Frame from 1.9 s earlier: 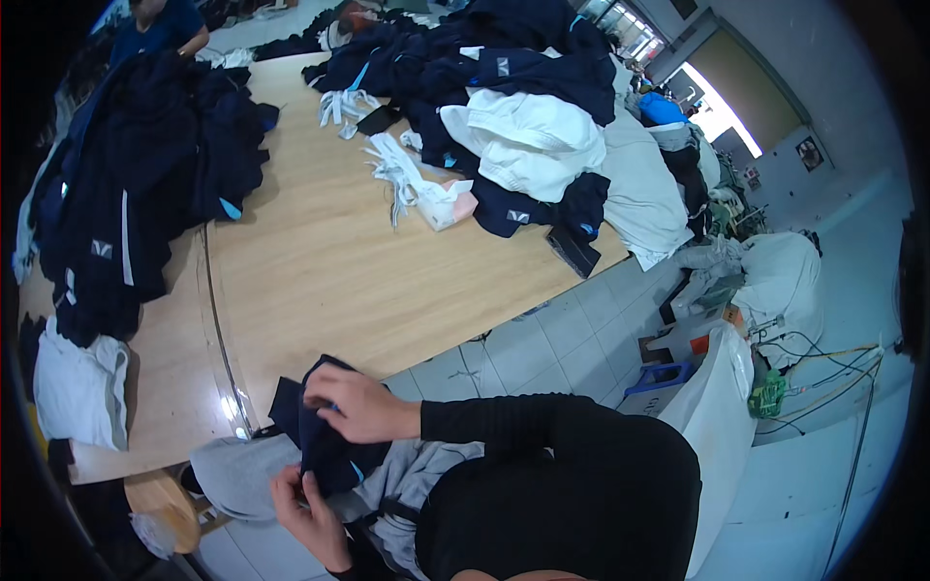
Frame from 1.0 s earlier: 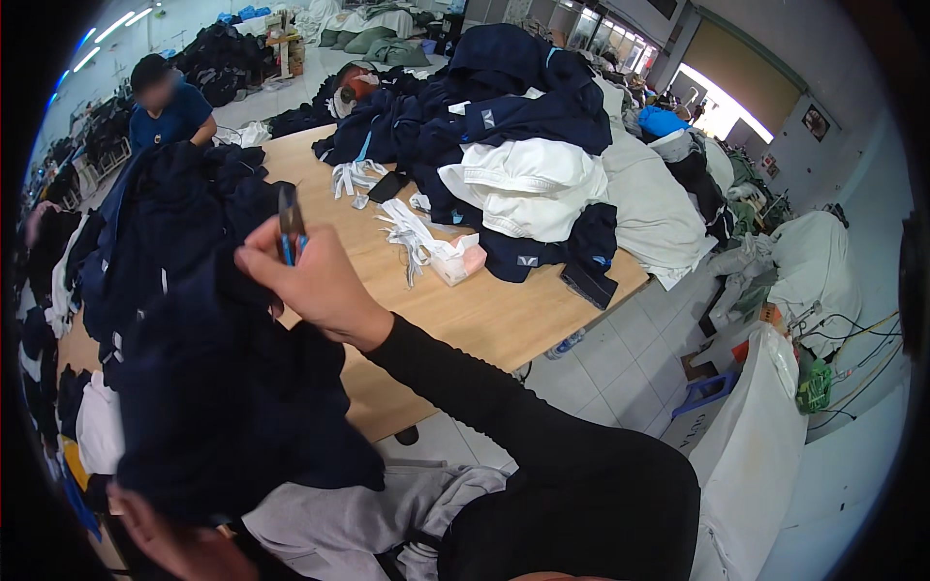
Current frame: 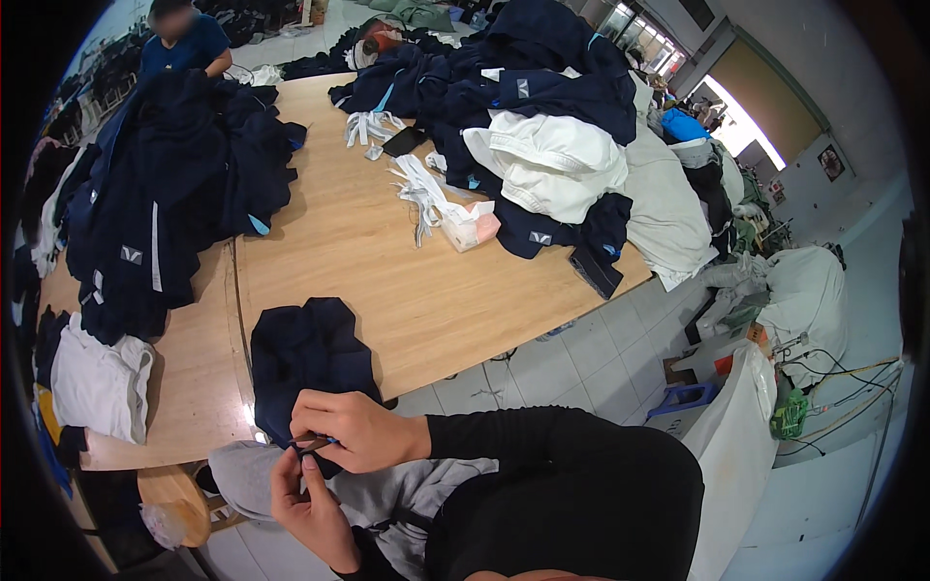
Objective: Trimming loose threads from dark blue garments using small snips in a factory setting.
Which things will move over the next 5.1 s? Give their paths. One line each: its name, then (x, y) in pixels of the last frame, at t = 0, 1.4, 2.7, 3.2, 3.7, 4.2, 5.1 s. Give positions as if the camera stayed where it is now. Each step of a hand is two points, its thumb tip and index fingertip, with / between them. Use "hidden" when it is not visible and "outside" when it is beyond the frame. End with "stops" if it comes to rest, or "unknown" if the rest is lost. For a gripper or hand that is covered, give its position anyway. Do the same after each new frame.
navy blue shorts: (312, 363) (297, 387) (274, 393) (299, 405) (291, 418) (275, 439) (265, 431)
blue-handled thread snips: (320, 442) hidden (314, 442) (370, 355) (328, 399) (344, 329) (332, 421)
left hand: (305, 459)/(293, 447) (300, 462)/(296, 460) (307, 461)/(305, 460) (299, 487)/(287, 487) (301, 512)/(301, 516) (266, 537)/(259, 537) (280, 482)/(269, 480)
right hand: (317, 449)/(308, 434) (324, 412)/(323, 401) (320, 448)/(312, 433) (341, 369)/(340, 363) (308, 420)/(296, 402) (313, 340)/(311, 333) (312, 434)/(310, 432)

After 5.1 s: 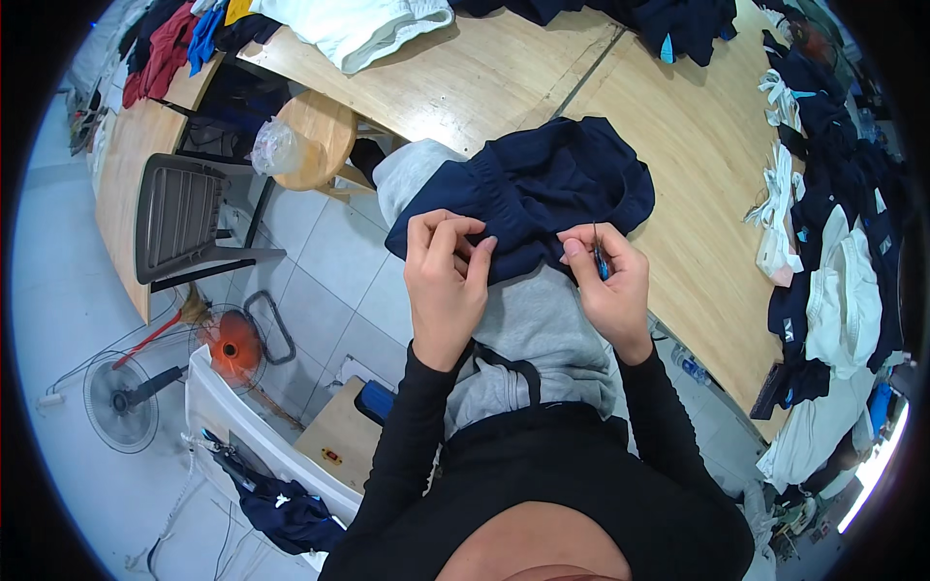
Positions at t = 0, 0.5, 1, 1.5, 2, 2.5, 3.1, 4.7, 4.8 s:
navy blue shorts: (530, 189) (531, 190) (532, 190) (535, 188) (535, 187) (536, 189) (534, 191) (556, 181) (555, 178)
blue-handled thread snips: (600, 257) (593, 260) (577, 260) (539, 265) (520, 267) (507, 255) (511, 249) (563, 268) (566, 270)
left hand: (483, 239)/(477, 227) (480, 232)/(472, 233) (485, 243)/(477, 231) (483, 248)/(473, 244) (479, 253)/(472, 254) (483, 250)/(474, 251) (483, 250)/(475, 252) (490, 253)/(489, 246) (490, 250)/(490, 245)
right hand: (569, 243)/(567, 238) (564, 246)/(560, 242) (543, 254)/(557, 224) (522, 265)/(542, 243) (514, 272)/(528, 254) (508, 265)/(523, 259) (513, 261)/(528, 255) (528, 254)/(532, 230) (533, 253)/(537, 227)

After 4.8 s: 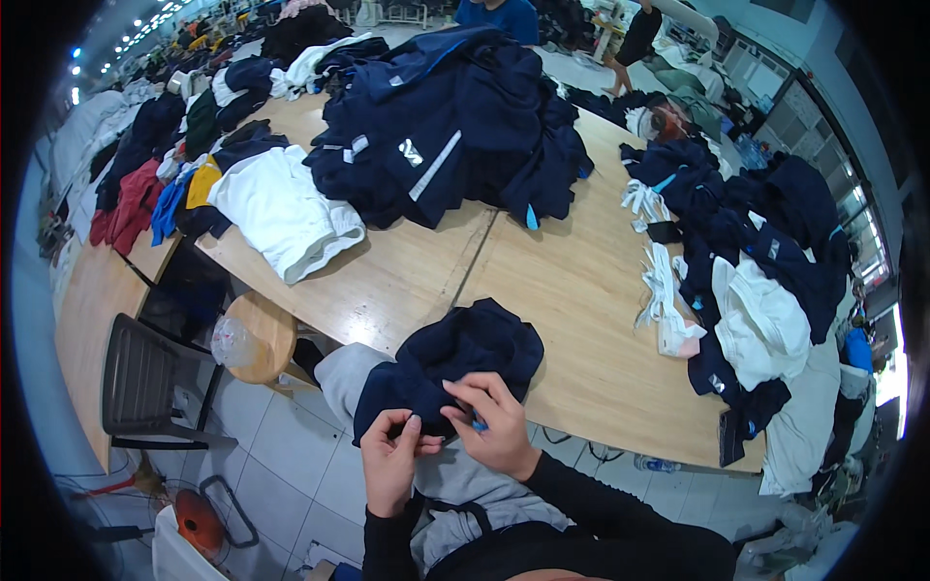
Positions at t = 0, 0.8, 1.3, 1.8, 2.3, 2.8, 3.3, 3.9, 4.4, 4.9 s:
navy blue shorts: (453, 357) (434, 368) (428, 370) (439, 380) (438, 378) (430, 386) (432, 384) (433, 414) (407, 418) (403, 417)
blue-handled thread snips: (475, 421) (466, 414) (481, 406) (469, 447) (466, 445) (533, 388) (538, 364) (549, 404) (517, 466) (523, 421)
left hand: (418, 420)/(418, 417) (436, 416)/(429, 412) (424, 420)/(420, 413) (434, 441)/(421, 433) (438, 446)/(424, 434) (367, 434)/(366, 442) (323, 420)/(321, 422) (422, 448)/(424, 442) (375, 459)/(331, 440) (394, 461)/(341, 436)
right hand: (448, 415)/(445, 396) (448, 406)/(453, 404) (460, 401)/(462, 400) (445, 454)/(463, 433) (442, 450)/(459, 434) (508, 385)/(522, 376) (523, 357)/(525, 354) (523, 417)/(535, 401) (488, 471)/(489, 461) (486, 420)/(486, 409)

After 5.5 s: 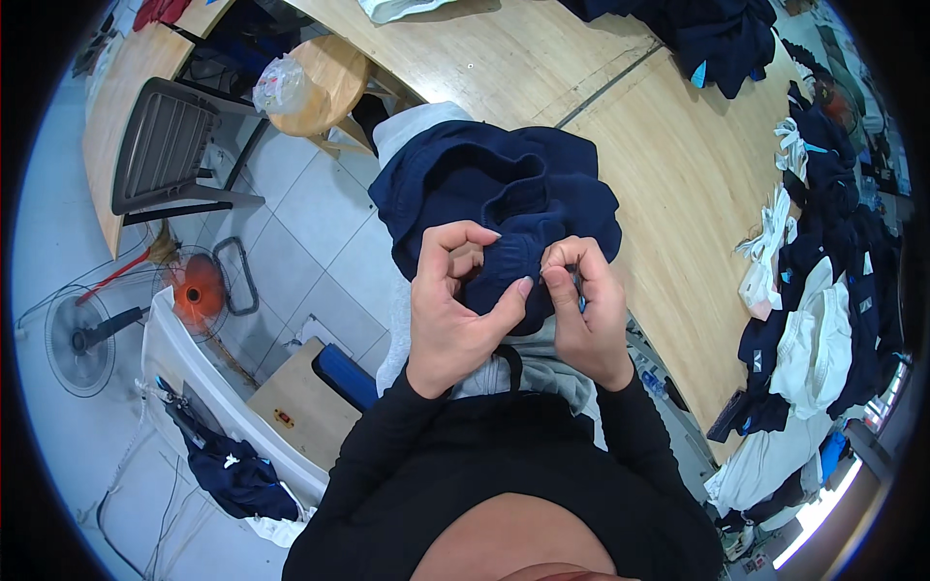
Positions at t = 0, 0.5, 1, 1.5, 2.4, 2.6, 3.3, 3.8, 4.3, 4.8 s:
navy blue shorts: (498, 203) (500, 210) (503, 208) (500, 210) (503, 198) (501, 197) (499, 204) (499, 201) (500, 203) (552, 200)
blue-handled thread snips: (605, 300) (582, 304) (564, 305) (572, 302) (589, 266) (556, 267) (619, 271) (560, 296) (672, 220) hidden
left hand: (522, 285)/(487, 235) (523, 283)/(476, 227) (521, 290)/(478, 229) (511, 285)/(470, 226) (499, 264)/(500, 248) (497, 267)/(500, 262) (531, 282)/(499, 253) (517, 282)/(482, 252) (508, 272)/(475, 233) (514, 217)/(541, 186)
right hand: (543, 270)/(552, 269) (555, 299)/(577, 274) (528, 302)/(554, 280) (549, 284)/(570, 272) (558, 256)/(558, 244) (528, 260)/(535, 241) (586, 259)/(584, 255) (529, 292)/(555, 270) (655, 214)/(660, 220) (650, 225)/(653, 215)

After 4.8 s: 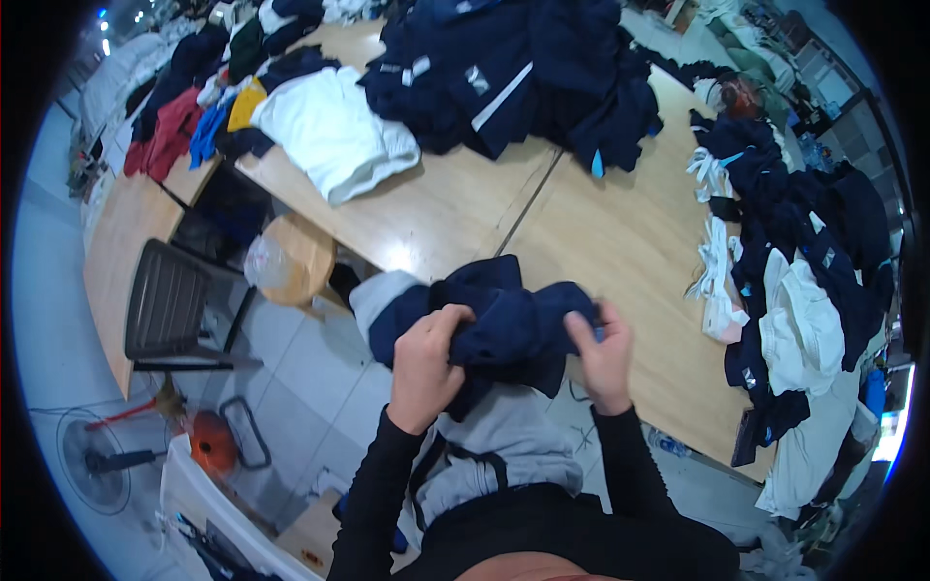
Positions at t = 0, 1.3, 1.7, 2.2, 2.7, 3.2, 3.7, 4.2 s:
navy blue shorts: (487, 327) (513, 282) (497, 289) (511, 296) (510, 297) (520, 306) (504, 320) (498, 320)
left hand: (460, 347)/(471, 320) (525, 307)/(508, 262) (539, 366)/(526, 334) (443, 334)/(438, 302) (414, 313)/(431, 310) (412, 323)/(438, 325) (387, 336)/(399, 362) (383, 350)/(405, 371)
right hand: (574, 317)/(577, 308) (578, 321)/(575, 298) (556, 332)/(553, 317) (629, 323)/(624, 297) (623, 294)/(611, 289) (671, 283)/(650, 282) (667, 300)/(661, 327) (652, 291)/(643, 308)

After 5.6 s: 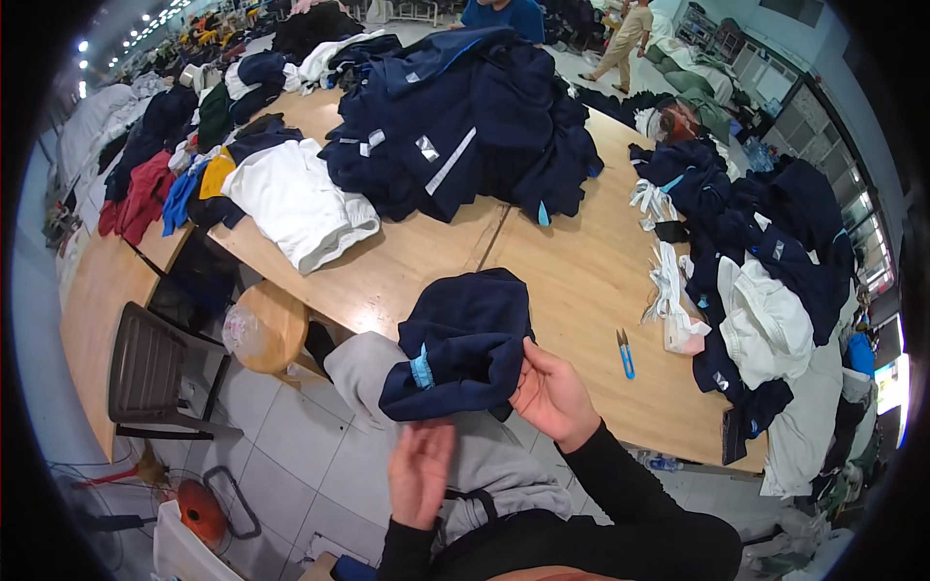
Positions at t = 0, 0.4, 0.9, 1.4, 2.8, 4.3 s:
blue-handled thread snips: (625, 354) (625, 354) (622, 355) (520, 399) (504, 408) (503, 405)
left hand: (400, 427)/(414, 411) (417, 386)/(423, 371) (421, 375)/(412, 355) (446, 396)/(436, 380) (464, 407)/(450, 392) (463, 407)/(452, 395)
right hand: (531, 340)/(503, 341) (566, 344)/(548, 346) (623, 367)/(624, 358) (514, 400)/(500, 402) (482, 411)/(498, 403) (483, 410)/(498, 399)

